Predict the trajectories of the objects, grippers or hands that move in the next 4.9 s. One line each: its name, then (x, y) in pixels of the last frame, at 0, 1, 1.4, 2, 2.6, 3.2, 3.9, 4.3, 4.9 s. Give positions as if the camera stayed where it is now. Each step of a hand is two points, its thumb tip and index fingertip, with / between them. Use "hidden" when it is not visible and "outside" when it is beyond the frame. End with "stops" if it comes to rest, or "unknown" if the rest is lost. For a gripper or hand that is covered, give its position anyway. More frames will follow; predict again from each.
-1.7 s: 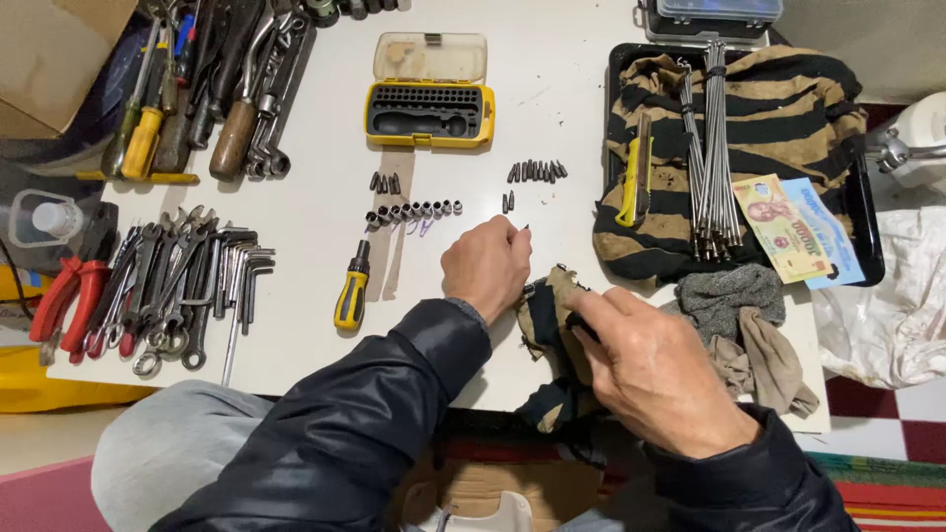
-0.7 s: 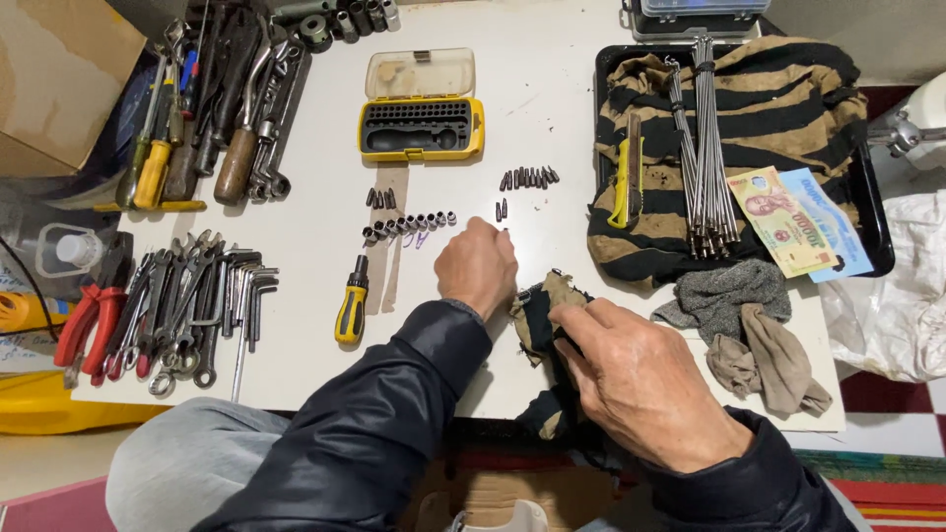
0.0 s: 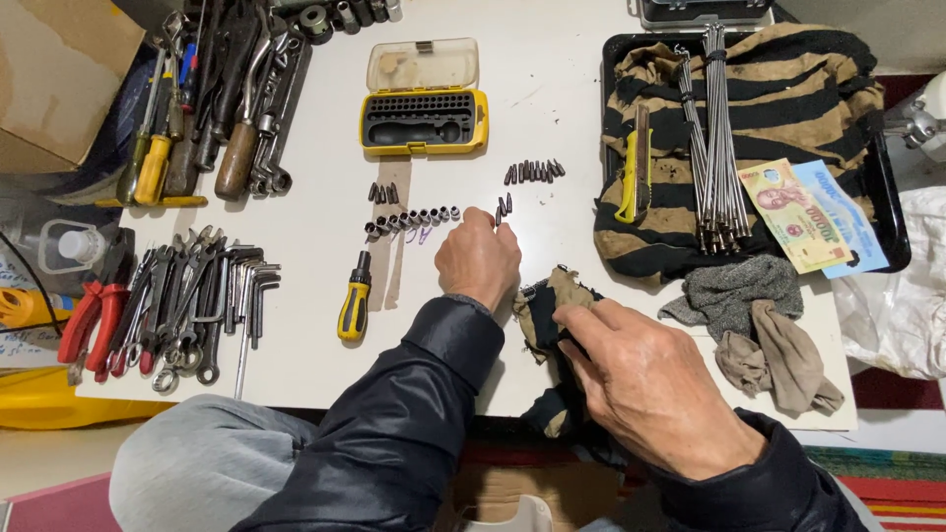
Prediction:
black and tan striped rag: (553, 346) (553, 342) (553, 342) (555, 342) (555, 342) (554, 347) (552, 352) (552, 351) (567, 329)
small metal screwdriver bit: (372, 192) (372, 192) (372, 192) (372, 192) (372, 192) (374, 194) (376, 195) (368, 191) (403, 187)
left hand: (500, 226)/(489, 230) (522, 202)/(494, 210) (511, 206)/(504, 236) (514, 206)/(504, 233) (503, 215)/(493, 211) (392, 182)/(398, 184) (373, 202)/(371, 206) (353, 205)/(367, 219) (395, 202)/(398, 189)
right hand: (565, 350)/(559, 322) (567, 349)/(561, 329) (568, 351)/(560, 324) (568, 352)/(560, 326) (572, 348)/(560, 324) (601, 368)/(575, 351) (566, 331)/(548, 299) (573, 328)/(552, 301) (608, 250)/(603, 233)

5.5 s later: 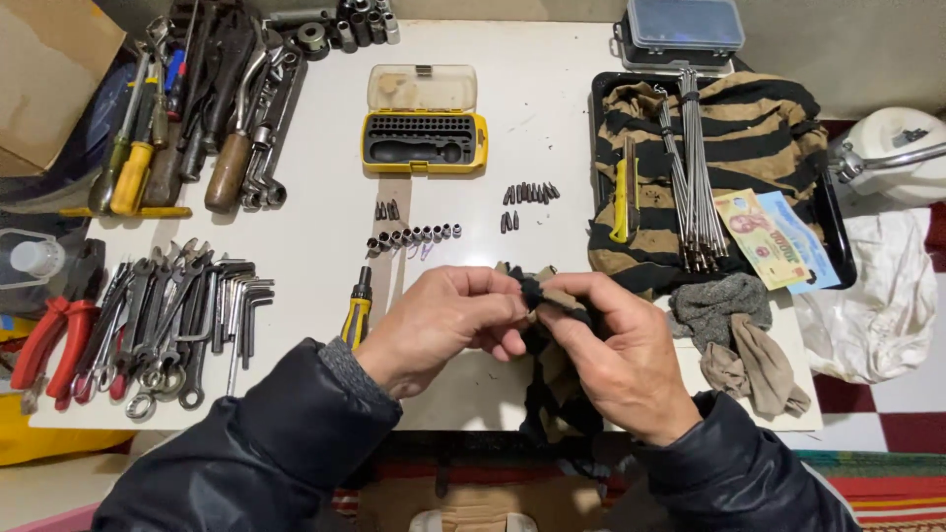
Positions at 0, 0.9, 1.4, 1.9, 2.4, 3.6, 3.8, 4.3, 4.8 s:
black and tan striped rag: (554, 352) (537, 357) (527, 356) (525, 359) (553, 350) (545, 350) stops
left hand: (523, 310)/(524, 313) (520, 313)/(518, 333) (514, 311)/(513, 335) (521, 331)/(506, 351) (516, 314)/(512, 340) (525, 321)/(519, 334) (532, 324)/(525, 341) (531, 322)/(523, 341) (528, 324)/(524, 349)
right hand: (551, 312)/(541, 289) (547, 330)/(531, 310) (544, 331)/(525, 311) (547, 349)/(529, 331) (572, 303)/(577, 285) (559, 302)/(560, 287) (552, 316)/(546, 307) (555, 322)/(547, 305) (543, 319)/(542, 305)

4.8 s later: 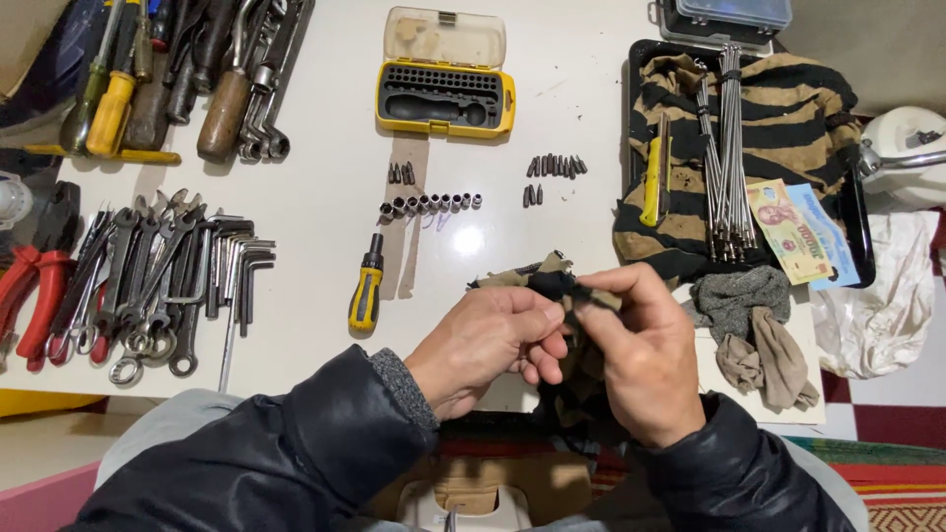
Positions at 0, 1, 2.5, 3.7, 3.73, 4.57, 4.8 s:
right hand: (583, 305)/(581, 290) (585, 299)/(580, 285) (600, 288)/(608, 269) (616, 290)/(623, 270) (608, 297)/(612, 276) (607, 305)/(611, 289) (603, 320)/(599, 298)

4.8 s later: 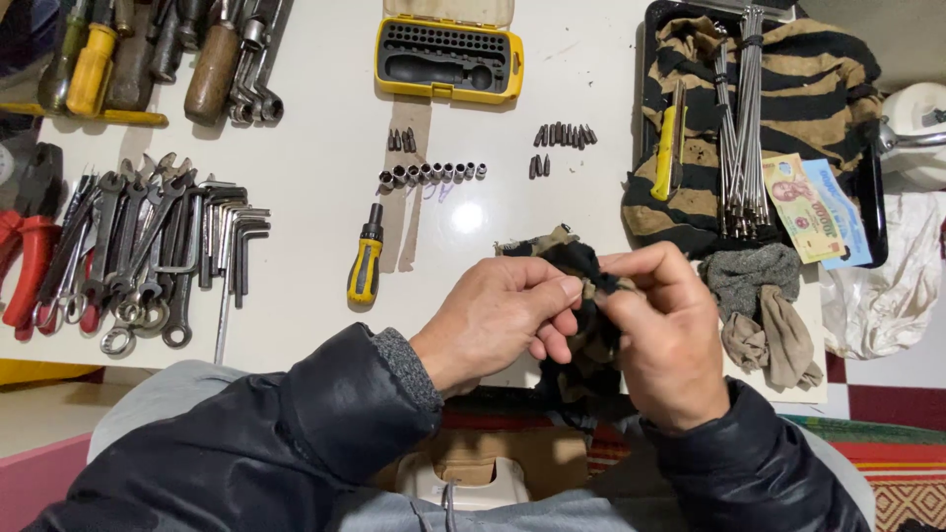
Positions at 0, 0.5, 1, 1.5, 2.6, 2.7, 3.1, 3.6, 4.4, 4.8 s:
black and tan striped rag: (588, 319) (592, 319) (594, 320) (590, 320) (602, 309) (606, 304) (607, 304) (598, 311) (602, 307) (594, 316)
left hand: (576, 283)/(578, 311) (581, 293)/(582, 323) (586, 288)/(587, 320) (588, 293)/(578, 325) (585, 294)/(586, 326) (582, 296)/(584, 332) (579, 294)/(583, 328) stops
right hand: (612, 296)/(608, 274) (611, 288)/(618, 267) (616, 294)/(611, 270) (620, 299)/(611, 274) (619, 276)/(631, 258) (633, 264)/(649, 248) (643, 248)/(656, 223) (620, 263)/(622, 241) (642, 255)/(641, 238) (606, 276)/(605, 253)

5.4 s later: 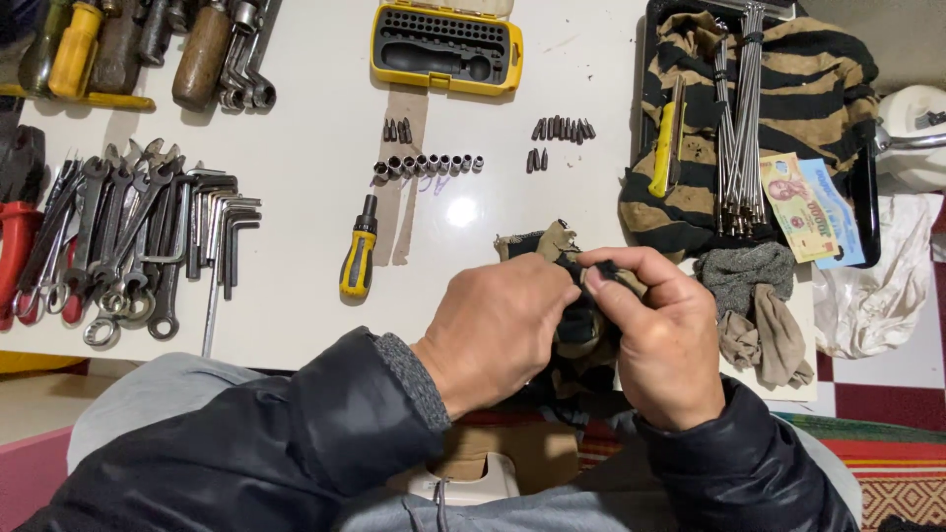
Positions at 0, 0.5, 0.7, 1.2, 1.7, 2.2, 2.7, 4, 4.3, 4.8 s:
left hand: (568, 287)/(552, 312) (571, 286)/(570, 314) (567, 292)/(539, 323) (569, 282)/(567, 308) (568, 280)/(568, 312) (569, 283)/(555, 314) (570, 283)/(555, 314) (571, 283)/(558, 307) (569, 278)/(573, 308) (574, 280)/(574, 305)
right hand: (591, 277)/(584, 261) (598, 286)/(577, 263) (584, 289)/(571, 274) (604, 290)/(595, 266) (589, 283)/(586, 265) (591, 277)/(587, 262) (597, 275)/(599, 258) (603, 279)/(601, 260) (631, 266)/(632, 248) (640, 264)/(642, 243)

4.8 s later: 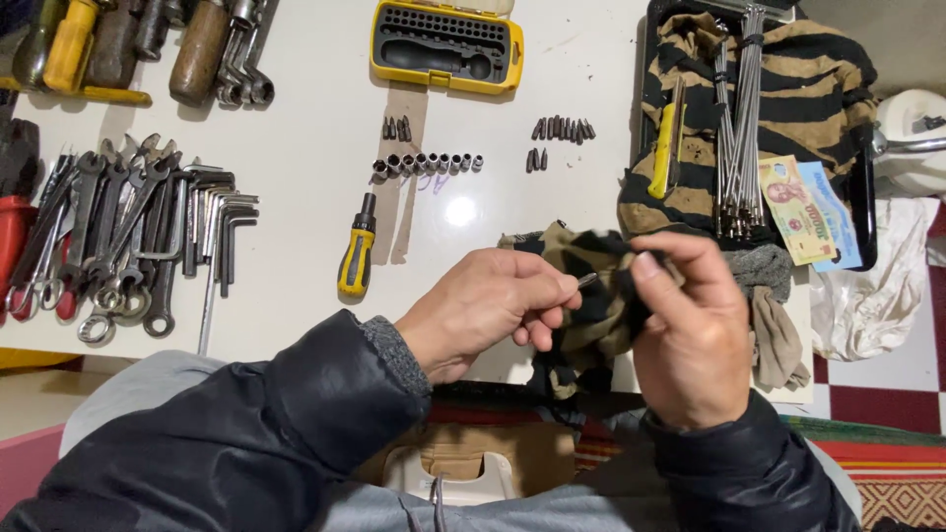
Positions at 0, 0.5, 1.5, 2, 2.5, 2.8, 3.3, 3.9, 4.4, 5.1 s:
black and tan striped rag: (594, 307) (583, 319) (588, 310) (594, 310) (590, 315) (586, 318) (586, 322) (585, 316) (579, 322) (573, 321)
left hand: (576, 282)/(575, 306) (577, 287)/(569, 304) (571, 285)/(571, 295) (584, 293)/(571, 307) (574, 292)/(565, 312) (580, 297)/(570, 320) (589, 294)/(579, 314) (574, 291)/(573, 312) (555, 267)/(559, 275) (562, 284)/(559, 279)
right hand: (642, 266)/(644, 245) (605, 284)/(604, 261) (624, 272)/(627, 247) (635, 269)/(637, 243) (629, 268)/(631, 234) (602, 271)/(604, 260) (604, 272)/(594, 260) (618, 266)/(610, 254) (603, 282)/(592, 263) (577, 292)/(566, 272)

